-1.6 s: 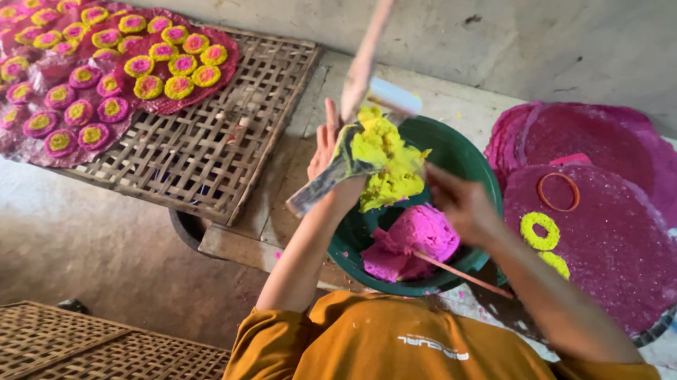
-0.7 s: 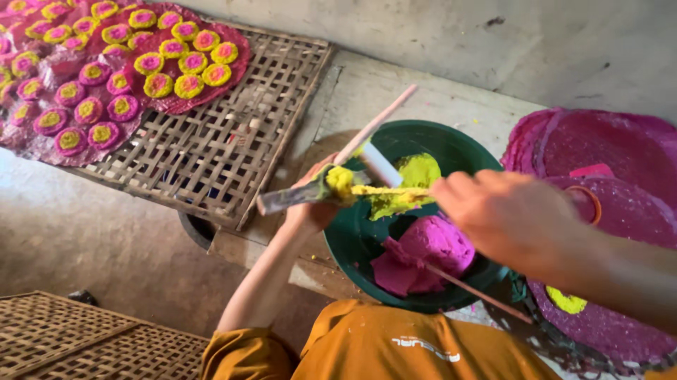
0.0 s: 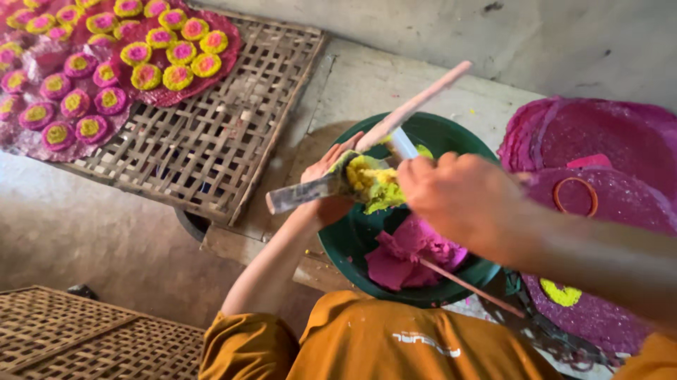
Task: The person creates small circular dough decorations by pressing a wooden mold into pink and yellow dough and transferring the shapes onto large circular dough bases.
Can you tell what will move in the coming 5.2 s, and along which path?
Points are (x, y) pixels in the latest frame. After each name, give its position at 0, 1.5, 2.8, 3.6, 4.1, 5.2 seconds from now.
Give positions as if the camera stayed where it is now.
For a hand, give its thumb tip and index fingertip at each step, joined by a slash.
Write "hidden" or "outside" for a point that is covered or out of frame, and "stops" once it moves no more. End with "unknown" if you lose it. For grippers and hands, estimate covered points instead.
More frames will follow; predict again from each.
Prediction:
wooden dough press with brass nozzle: (358, 175) (277, 168) (446, 302) outside outside outside
wooden stick with yellow dough on its tip: (396, 177) (434, 171) (407, 152) stops
green plastic basin: (410, 209) (410, 209) (410, 209) (381, 200) (351, 194) (398, 187)
orange plastic ring: (575, 197) (575, 197) (575, 197) (575, 197) (575, 197) (531, 245)
left hand: (360, 189)/(357, 141) (303, 179)/(288, 159) (452, 330)/(474, 311) (481, 224)/(482, 200) (460, 167)/(451, 146) (512, 273)/(526, 257)
right hand: (428, 195)/(427, 183) (453, 177)/(454, 177) (489, 358)/(514, 313) outside outside outside

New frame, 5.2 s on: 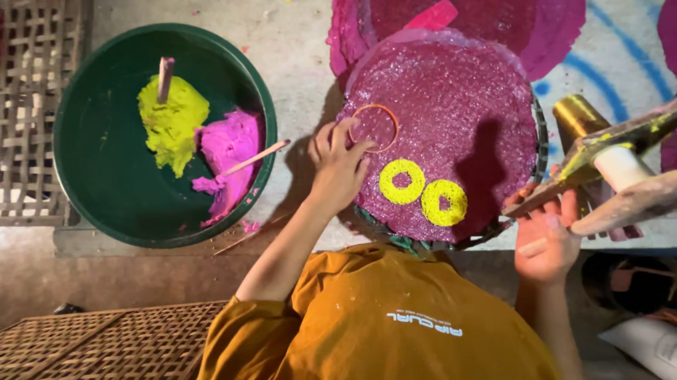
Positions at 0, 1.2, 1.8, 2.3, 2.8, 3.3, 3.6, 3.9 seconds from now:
wooden dough press with brass nozzle: (608, 158) (426, 142) (409, 137) (391, 125) (490, 130) (565, 126) (503, 131) (440, 100)
orange plastic ring: (373, 128) (376, 155) (376, 155) (376, 155) (374, 150) (393, 108) (394, 110) hidden
left hand: (367, 165)/(372, 143) (323, 64)/(347, 50) (304, 75)/(321, 80) (293, 50)/(310, 63) (373, 155)/(371, 97) (393, 143)/(387, 70) (409, 101)/(413, 51) (339, 14)/(367, 33)
right hand: (552, 221)/(557, 175) (486, 149)/(458, 181) (447, 147)/(463, 188) (435, 148)/(435, 173) (554, 153)/(507, 181) (626, 176)/(530, 167) (561, 162)/(502, 172) (481, 113)/(479, 158)

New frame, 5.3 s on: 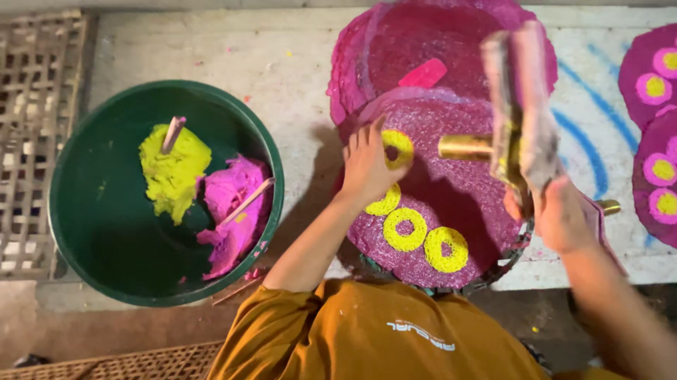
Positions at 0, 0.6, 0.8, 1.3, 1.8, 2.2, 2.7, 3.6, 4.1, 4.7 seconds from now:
wooden dough press with brass nozzle: (516, 148) (612, 253) (571, 246) outside (206, 316) (115, 243) (144, 221) (123, 213) (124, 218) (124, 219)
wooden stick with yellow dough on its tip: (172, 134) (172, 134) (172, 134) (172, 134) (172, 134) (143, 159) (176, 153) (218, 121) (231, 140) (231, 140)
lump of yellow dough: (173, 169) (173, 169) (173, 169) (173, 169) (173, 169) (173, 169) (173, 169) (173, 169) (134, 202) (134, 193)
orange plastic ring: hidden (446, 120) (442, 95) stops
left hand: (406, 162)/(382, 113) (466, 156)/(465, 83) (517, 248)/(569, 194) (436, 356)/(455, 338) (203, 335)/(229, 308) (148, 248)/(142, 237) (170, 222)/(154, 218) (149, 208)/(144, 203) stops
right hand: (564, 188)/(513, 190) (620, 304)/(568, 277) (569, 309)/(551, 284) outside/(530, 354) (367, 270)/(354, 253) (132, 169)/(89, 148) (176, 159)/(186, 156) (200, 113)/(237, 125) (134, 183)/(138, 176) (145, 182)/(133, 167)

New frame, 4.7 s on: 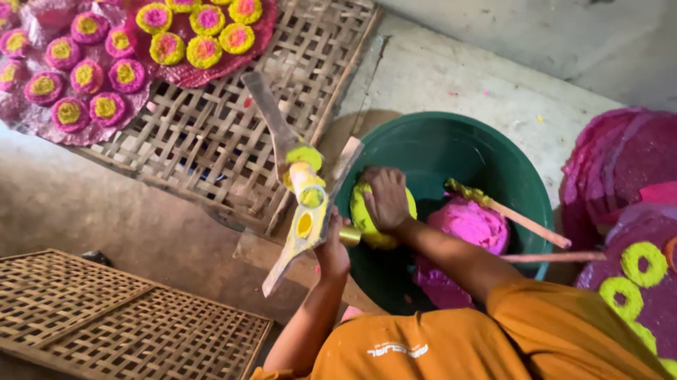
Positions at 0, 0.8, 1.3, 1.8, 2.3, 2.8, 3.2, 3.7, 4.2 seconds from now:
wooden dough press with brass nozzle: (307, 209) (311, 196) (315, 192) (355, 217) (402, 249) (401, 236) (387, 223) (393, 236) (356, 203)
wooden stick with yellow dough on its tip: (510, 214) (482, 199) (407, 240) (488, 267) (546, 316) (533, 306) (474, 275) (491, 288) (500, 247)
lump of yellow dough: (379, 211) (391, 240) stops
left hand: (335, 216)/(330, 206) (340, 206)/(339, 204) (344, 207)/(344, 204) (373, 221)/(348, 187) (411, 263)/(414, 219) (409, 245)/(410, 197) (405, 235)/(404, 190) (394, 237)/(405, 197) (389, 200)/(376, 162)
right hand: (361, 192)/(361, 173) (495, 213)/(477, 197) (419, 243)/(401, 221) (501, 270)/(478, 257) (467, 301)/(461, 287) (460, 282)/(462, 270) (510, 272)/(505, 263) (529, 297)/(520, 276) (508, 255)/(494, 224)

